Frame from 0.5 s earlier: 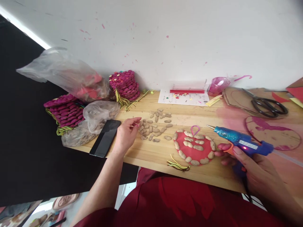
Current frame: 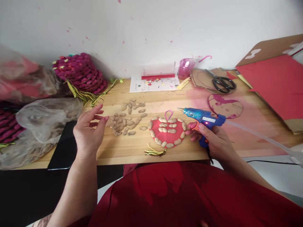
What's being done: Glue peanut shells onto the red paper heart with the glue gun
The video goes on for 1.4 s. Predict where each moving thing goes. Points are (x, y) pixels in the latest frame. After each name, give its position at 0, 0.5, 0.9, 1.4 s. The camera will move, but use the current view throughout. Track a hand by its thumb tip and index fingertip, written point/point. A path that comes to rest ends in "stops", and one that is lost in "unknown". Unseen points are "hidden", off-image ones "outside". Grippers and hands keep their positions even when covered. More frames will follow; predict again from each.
left hand: (107, 117)/(101, 107) (110, 120)/(105, 129) (105, 114)/(102, 127) (114, 114)/(116, 113)

